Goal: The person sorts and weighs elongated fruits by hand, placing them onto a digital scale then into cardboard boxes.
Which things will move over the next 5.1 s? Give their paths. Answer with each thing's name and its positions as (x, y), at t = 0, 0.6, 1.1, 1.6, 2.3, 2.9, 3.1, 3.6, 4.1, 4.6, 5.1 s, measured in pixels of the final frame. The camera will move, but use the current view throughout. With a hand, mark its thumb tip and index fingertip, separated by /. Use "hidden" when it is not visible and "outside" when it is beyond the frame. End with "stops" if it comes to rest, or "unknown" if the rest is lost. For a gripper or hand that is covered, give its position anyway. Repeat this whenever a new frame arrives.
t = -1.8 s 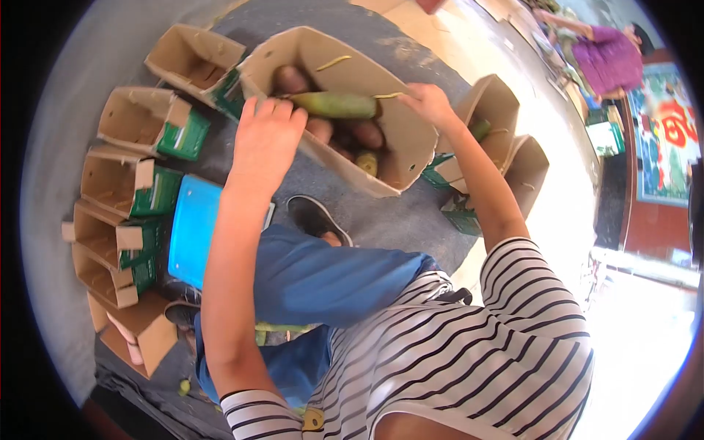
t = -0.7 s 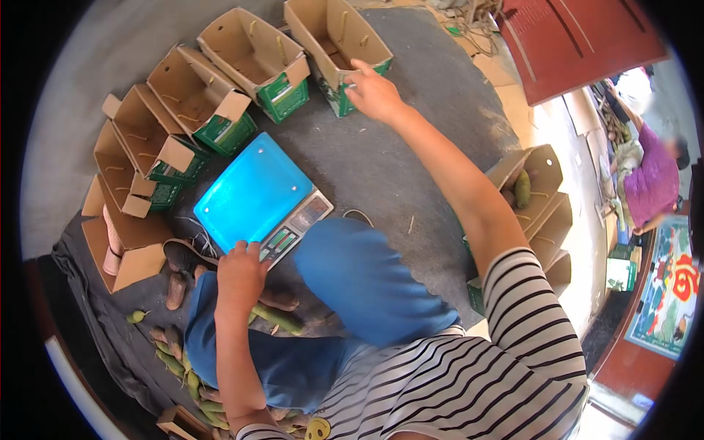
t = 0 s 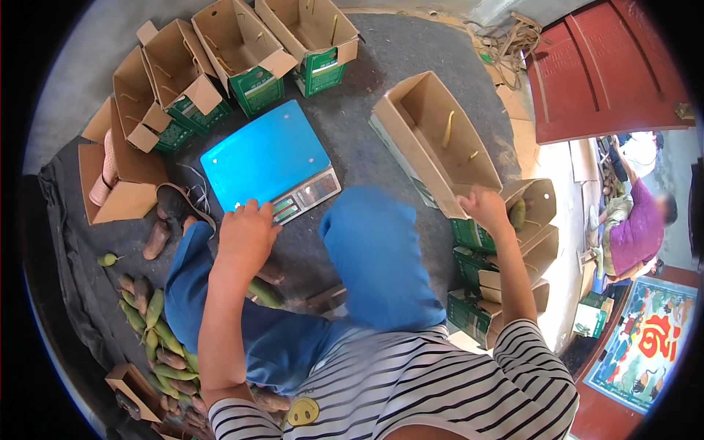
cardboard box with yellow handles: (435, 143) (357, 144) (183, 228) (195, 202) (193, 207) (216, 194) (215, 201) (204, 213) (198, 206) (197, 203) (191, 206)
long green fruit: hidden hidden hidden (217, 306) (261, 284) (178, 197) (190, 201) hidden hidden hidden hidden
long green fruit: hidden (209, 368) (209, 368) (209, 368) (209, 368) (209, 368) (209, 368) (220, 363) (217, 363) (244, 314) (199, 345)
long green fruit: hidden hidden (202, 337) (202, 337) (202, 337) (202, 337) (202, 337) (202, 337) (202, 337) (220, 318) (227, 320)
left hand: (274, 229)/(266, 213) (243, 225)/(230, 217) (189, 211)/(175, 208) (165, 287)/(159, 284) (267, 295)/(267, 297) (169, 216)/(148, 195) (178, 208)/(155, 189) (245, 349)/(241, 352) (223, 348)/(232, 355) (270, 323)/(257, 321) (213, 355)/(206, 354)
right hand: (456, 196)/(468, 196) (433, 159)/(433, 148) (269, 163)/(266, 152) (267, 163)/(261, 153) (262, 165)/(257, 156) (270, 161)/(260, 148) (267, 163)/(261, 152) (263, 167)/(257, 158) stops

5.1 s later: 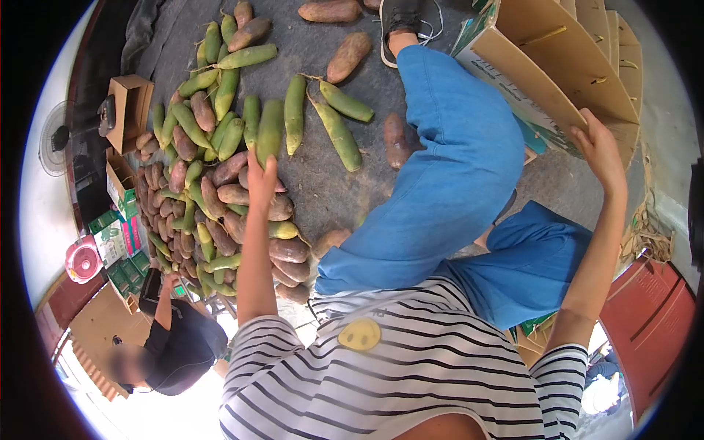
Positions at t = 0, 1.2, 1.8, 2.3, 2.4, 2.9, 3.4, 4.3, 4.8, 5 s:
cardboard box with yellow handles: (547, 77) (545, 67) (559, 70) (549, 69) (547, 70) (549, 69) (571, 90) (551, 77) (558, 83) (568, 88)
long green fruit: (269, 132) (246, 161) (415, 71) hidden hidden hidden hidden hidden hidden hidden
long green fruit: (251, 120) (251, 120) (251, 120) (251, 120) (291, 107) (292, 117) (525, 31) hidden hidden hidden
long green fruit: (294, 112) (294, 112) (294, 112) (294, 112) (294, 112) (294, 112) (294, 112) (312, 104) (320, 107) (346, 95)
left hand: (274, 156)/(264, 146) (255, 171)/(240, 162) (399, 134)/(386, 65) (364, 71)/(347, 56) (320, 113)/(301, 105) (302, 126)/(307, 134) (502, 69)/(491, 19) (325, 132)/(307, 133) (325, 123)/(331, 129) (340, 129)/(345, 130)

